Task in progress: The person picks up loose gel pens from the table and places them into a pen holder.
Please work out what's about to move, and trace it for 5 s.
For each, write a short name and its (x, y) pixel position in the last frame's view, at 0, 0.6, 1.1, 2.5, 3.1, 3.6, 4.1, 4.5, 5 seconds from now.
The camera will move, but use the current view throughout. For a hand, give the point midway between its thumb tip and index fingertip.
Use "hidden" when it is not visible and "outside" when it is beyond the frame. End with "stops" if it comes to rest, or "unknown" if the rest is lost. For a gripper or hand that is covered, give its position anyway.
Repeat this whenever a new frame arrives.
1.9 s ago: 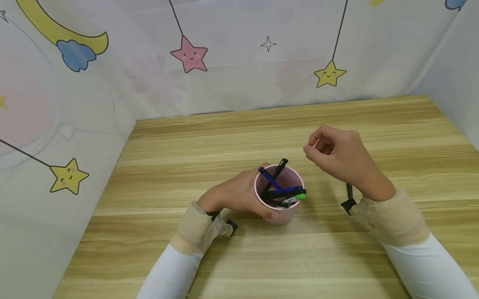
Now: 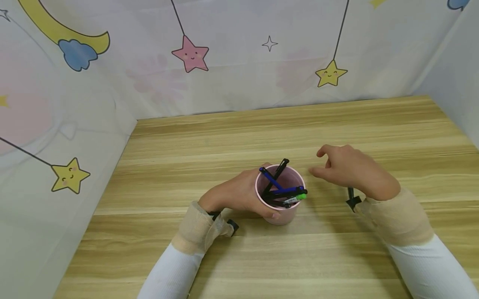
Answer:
black gel pen: (351, 193) (351, 193) (351, 193) (349, 178) (349, 177) (348, 176) (348, 174) stops
right hand: (308, 164) (314, 164) (319, 163) (342, 171) (344, 172) (344, 173) (342, 171) (337, 168) (335, 163)

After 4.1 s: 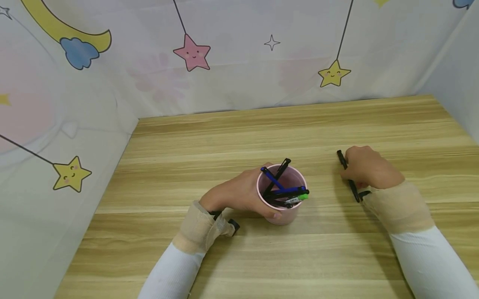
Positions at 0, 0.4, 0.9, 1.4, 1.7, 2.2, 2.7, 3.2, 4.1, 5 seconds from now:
black gel pen: (350, 177) (348, 175) (347, 174) (346, 172) (344, 172) (342, 170) (340, 169) (339, 168) (336, 168) (333, 167)
right hand: (343, 173) (339, 169) (336, 165) (336, 163) (334, 162) (332, 160) (329, 160) (329, 159) (325, 160) (322, 158)

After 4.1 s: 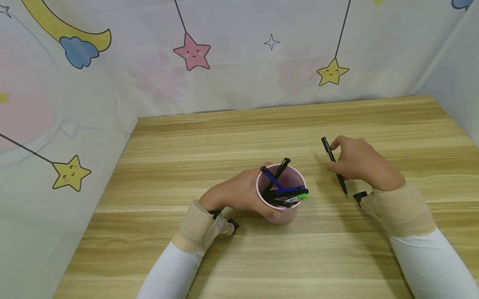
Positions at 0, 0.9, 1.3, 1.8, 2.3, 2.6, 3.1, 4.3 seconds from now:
black gel pen: (335, 166) (333, 165) (331, 164) (331, 162) (329, 161) (329, 161) (327, 162) (325, 159)
right hand: (325, 158) (322, 156) (321, 155) (320, 155) (319, 154) (319, 154) (317, 154) (315, 151)

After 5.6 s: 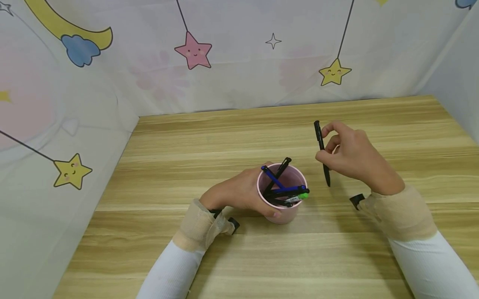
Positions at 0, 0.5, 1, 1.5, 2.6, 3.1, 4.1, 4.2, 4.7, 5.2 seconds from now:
black gel pen: (323, 154) (321, 151) (321, 149) (322, 145) (324, 139) (321, 140) (310, 149) (308, 151) (302, 163) (296, 164)
right hand: (317, 146) (317, 144) (317, 142) (318, 137) (321, 135) (319, 136) (306, 148) (305, 151) (297, 159) (294, 161)

